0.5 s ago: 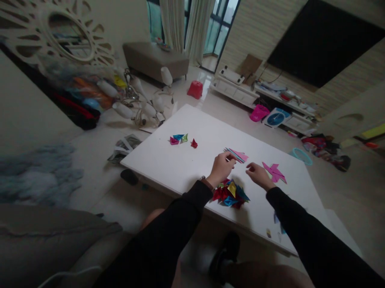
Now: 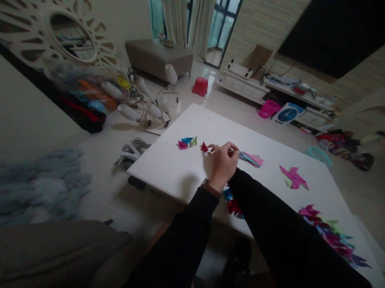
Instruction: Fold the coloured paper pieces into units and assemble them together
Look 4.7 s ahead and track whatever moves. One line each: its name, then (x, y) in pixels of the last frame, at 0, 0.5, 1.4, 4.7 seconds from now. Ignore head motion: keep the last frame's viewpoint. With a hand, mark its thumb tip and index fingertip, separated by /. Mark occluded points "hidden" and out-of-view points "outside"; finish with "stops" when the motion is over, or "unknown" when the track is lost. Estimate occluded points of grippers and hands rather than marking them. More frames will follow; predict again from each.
magenta folded paper unit: (182, 146) (182, 146) (182, 146) (192, 148)
left hand: (234, 153)/(239, 152) (244, 160)/(249, 161) (262, 170)/(265, 171) (204, 153)/(199, 150)

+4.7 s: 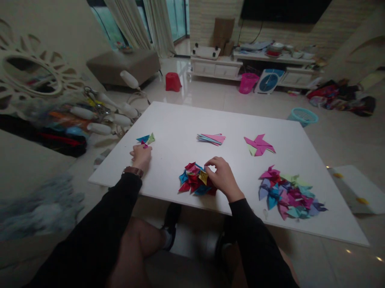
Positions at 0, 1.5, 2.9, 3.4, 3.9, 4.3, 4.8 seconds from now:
light green folded paper unit: (151, 138) (151, 138) (151, 138) (159, 142) (167, 144) (194, 164) (193, 169)
left hand: (153, 147)/(151, 145) (172, 154)/(172, 149) unknown
right hand: (207, 167)/(205, 169) (212, 160)/(210, 162) (217, 160)/(215, 162) (215, 164)/(212, 166) (213, 161)/(211, 162) (214, 164)/(211, 165) (213, 161)/(210, 162)

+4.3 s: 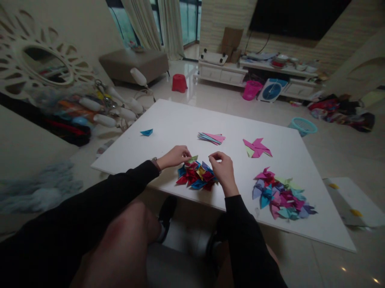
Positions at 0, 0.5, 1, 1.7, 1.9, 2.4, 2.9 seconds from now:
blue folded paper unit: (147, 133) (147, 133) (149, 132) (198, 163) (203, 169) stops
left hand: (192, 158)/(191, 160) (173, 149)/(173, 150) (149, 133)/(149, 130) (195, 161)/(196, 161) (202, 169)/(204, 169) (205, 165)/(209, 161) (244, 190)/(245, 193)
right hand: (212, 158)/(209, 159) (210, 155)/(208, 157) (207, 154)/(205, 156) (205, 162)/(204, 157) (207, 168)/(204, 168) (205, 167)/(202, 168) unknown

